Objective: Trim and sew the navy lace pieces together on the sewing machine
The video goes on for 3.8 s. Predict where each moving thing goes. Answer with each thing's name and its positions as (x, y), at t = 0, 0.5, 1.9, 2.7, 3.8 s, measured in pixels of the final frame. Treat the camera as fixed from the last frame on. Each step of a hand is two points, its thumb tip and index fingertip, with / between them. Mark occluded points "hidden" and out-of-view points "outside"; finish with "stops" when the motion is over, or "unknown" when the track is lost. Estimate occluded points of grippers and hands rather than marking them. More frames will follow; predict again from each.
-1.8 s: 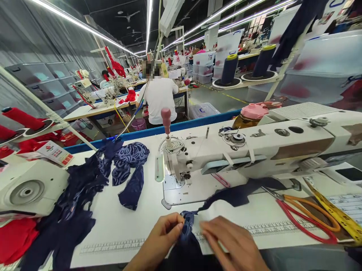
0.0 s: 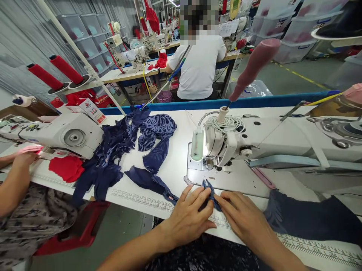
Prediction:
navy lace bra band: (210, 193) (213, 193) (213, 192) (215, 196) (198, 194)
left hand: (219, 228)/(214, 202) (218, 225)/(216, 195) (216, 218)/(214, 194) (213, 222)/(214, 199) (204, 232)/(208, 220)
right hand: (227, 205)/(215, 197) (221, 198)/(214, 187) (225, 201)/(212, 189) (254, 218)/(246, 205) outside/(253, 251)

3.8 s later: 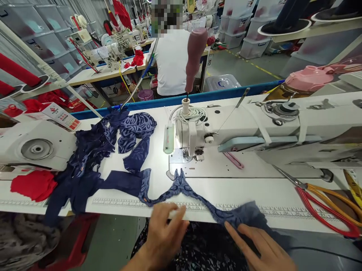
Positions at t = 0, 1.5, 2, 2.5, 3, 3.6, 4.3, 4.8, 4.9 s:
navy lace bra band: (181, 186) (193, 201) (195, 201) (197, 201) (201, 204) (205, 206) (207, 209) (209, 211) (209, 212)
red and orange handled scissors: (320, 199) outside outside outside outside outside outside stops
left hand: (186, 220)/(189, 208) (244, 260)/(240, 249) (243, 262)/(241, 256) (246, 262)/(242, 257) (242, 252)/(238, 246) (244, 255)/(240, 257) (235, 250)/(232, 237) (230, 241)/(232, 246) (230, 242)/(232, 247)
right hand: (251, 244)/(228, 226) outside/(290, 253) outside outside outside outside outside/(247, 270) outside/(249, 268) outside

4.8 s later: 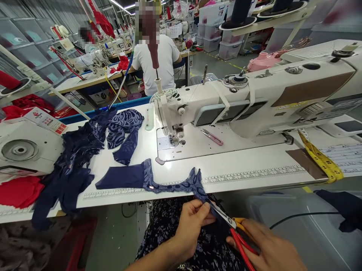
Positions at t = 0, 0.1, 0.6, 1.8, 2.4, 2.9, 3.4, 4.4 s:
navy lace bra band: (195, 183) (195, 183) (199, 186) (207, 189) (208, 193) (210, 195) (209, 205) (204, 204)
red and orange handled scissors: (236, 230) (236, 230) (236, 228) (232, 233) (231, 233) (229, 231) (240, 216) (235, 216)
left hand: (212, 201)/(217, 209) (212, 201)/(217, 209) (217, 207)/(220, 216) (215, 200)/(218, 201) (218, 199)/(223, 203) (220, 203)/(224, 206) (218, 213)/(214, 212) (203, 223)/(201, 214)
right hand: (231, 237)/(235, 229) (231, 237)/(234, 232) (229, 233)/(234, 229) (225, 236)/(232, 241) (222, 235)/(230, 247) (219, 237)/(223, 245) (220, 213)/(224, 212) (207, 214)/(215, 215)

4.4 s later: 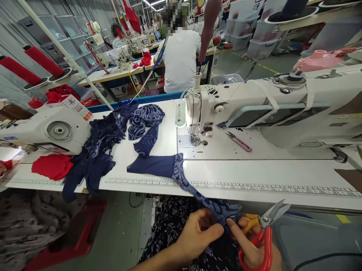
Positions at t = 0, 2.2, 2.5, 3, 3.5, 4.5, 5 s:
navy lace bra band: (225, 210) (215, 215) (217, 215) (217, 214) (215, 213) (212, 210) (212, 209)
red and orange handled scissors: (262, 230) (245, 228) (246, 230) (240, 227) (238, 224) (236, 224) (234, 224)
left hand: (225, 229)/(221, 220) (220, 206)/(221, 209) (219, 207)/(222, 210) (224, 210)/(222, 217) (214, 203)/(217, 209) (209, 200)/(212, 203) (212, 199)/(216, 205)
right hand: (227, 221)/(236, 224) (240, 242)/(246, 233) (241, 243)/(246, 244) (235, 238)/(239, 240) (233, 240)/(240, 230) (233, 238)/(239, 237) (230, 237)/(236, 238)

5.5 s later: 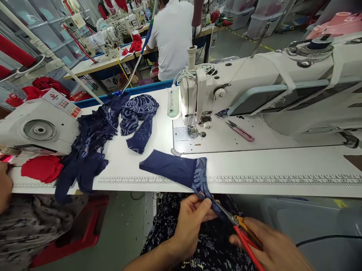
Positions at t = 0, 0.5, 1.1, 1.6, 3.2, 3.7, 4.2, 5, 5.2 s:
navy lace bra band: (215, 209) (220, 212) (221, 214) (219, 209) (204, 209) (177, 199) (215, 144) (204, 146) (201, 154)
red and orange handled scissors: (239, 228) (236, 231) (234, 231) hidden (302, 150) stops
left hand: (213, 198)/(216, 199) (217, 200)/(220, 205) (220, 202)/(223, 206) (212, 196)/(215, 199) (193, 194)/(198, 194) (107, 180)/(114, 176) (150, 174)/(155, 182) (196, 162)/(203, 145) (208, 169)/(209, 150)
right hand: (233, 233)/(238, 236) (228, 235)/(235, 236) (224, 235)/(232, 244) unknown

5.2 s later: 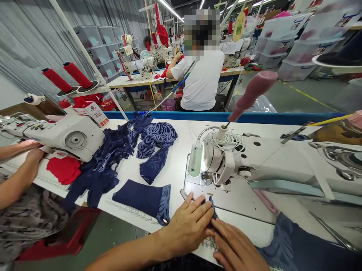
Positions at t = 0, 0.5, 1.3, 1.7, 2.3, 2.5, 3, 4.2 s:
left hand: (216, 232)/(221, 209) (206, 228)/(208, 212) (204, 228)/(206, 211) (204, 209)/(206, 208) (204, 213)/(204, 218) (202, 212)/(207, 204) (204, 222)/(211, 215) (203, 221)/(211, 213)
right hand: (216, 251)/(210, 230) (224, 242)/(219, 227) (212, 207)/(212, 212) (216, 211)/(215, 210) (213, 213)/(213, 203) (217, 207)/(220, 198) (222, 225)/(210, 212) (222, 221)/(209, 205)

